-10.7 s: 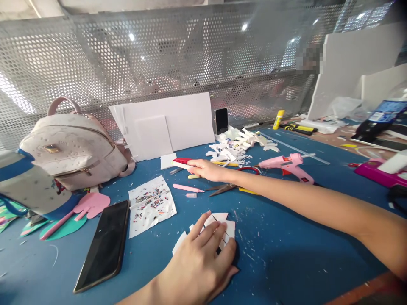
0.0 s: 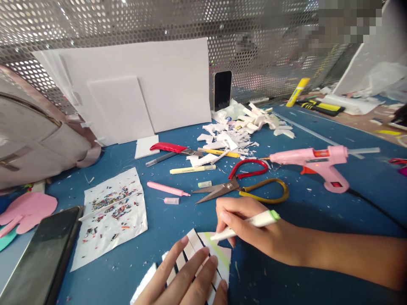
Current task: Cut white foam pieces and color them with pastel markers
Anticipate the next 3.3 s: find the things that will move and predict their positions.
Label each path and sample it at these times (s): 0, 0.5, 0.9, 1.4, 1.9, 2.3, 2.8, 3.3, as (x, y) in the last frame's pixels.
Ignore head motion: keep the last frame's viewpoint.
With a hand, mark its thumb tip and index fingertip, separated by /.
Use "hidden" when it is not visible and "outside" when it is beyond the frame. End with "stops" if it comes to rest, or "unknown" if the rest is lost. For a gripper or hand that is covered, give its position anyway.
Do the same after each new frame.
white marker with green end: (245, 226) (248, 229) (254, 235) (211, 182) (172, 177) (175, 179) stops
pastel yellow marker: (193, 169) (193, 169) (193, 169) (193, 169) (193, 169) (180, 175) (172, 146) (168, 153)
translucent yellowish marker cap: (210, 168) (210, 168) (210, 168) hidden hidden hidden hidden (179, 179)
right hand: (219, 216)/(230, 238) (220, 222)/(238, 244) (224, 219)/(243, 249) (211, 200)/(215, 202) (177, 176)/(186, 175) (192, 170)/(191, 170) (171, 144)/(180, 153) (163, 148)/(164, 157)

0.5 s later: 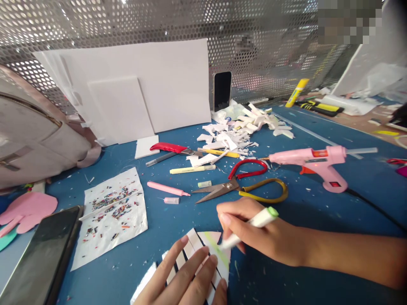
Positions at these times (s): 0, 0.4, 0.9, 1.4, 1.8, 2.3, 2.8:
white marker with green end: (248, 229) (254, 234) (211, 181) (172, 177) (175, 179) stops
pastel yellow marker: (193, 169) (193, 169) (193, 169) (193, 169) (181, 175) (172, 146) (169, 153)
translucent yellowish marker cap: (210, 168) (210, 168) hidden hidden hidden hidden (180, 179)
right hand: (219, 221)/(237, 243) (223, 218)/(242, 248) (211, 199)/(215, 202) (177, 176)/(186, 175) (192, 170)/(192, 170) (172, 145)/(180, 153) (163, 148)/(164, 157)

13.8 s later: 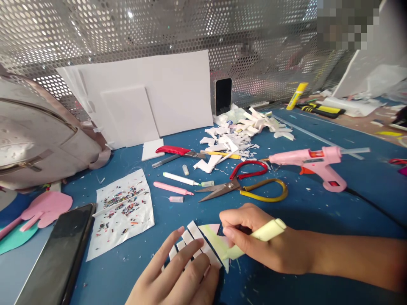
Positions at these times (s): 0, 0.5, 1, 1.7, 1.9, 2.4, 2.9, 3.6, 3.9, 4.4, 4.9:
right hand: (223, 232)/(247, 245) (223, 233)/(247, 242) (224, 242)/(250, 244) (224, 239)/(251, 249) (223, 225)/(247, 243) (224, 235)/(250, 250) (224, 232)/(251, 245) (225, 227)/(252, 245) (224, 236)/(252, 249) (223, 226)/(250, 246) (223, 233)/(252, 249)

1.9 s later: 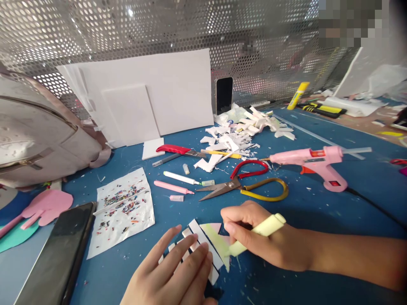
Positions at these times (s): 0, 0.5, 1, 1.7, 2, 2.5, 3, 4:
right hand: (224, 224)/(248, 242) (224, 234)/(250, 249) (224, 231)/(252, 244) (226, 226)/(253, 244) (225, 235)/(253, 248) (224, 224)/(250, 245) (223, 231)/(253, 248) (224, 224)/(248, 248)

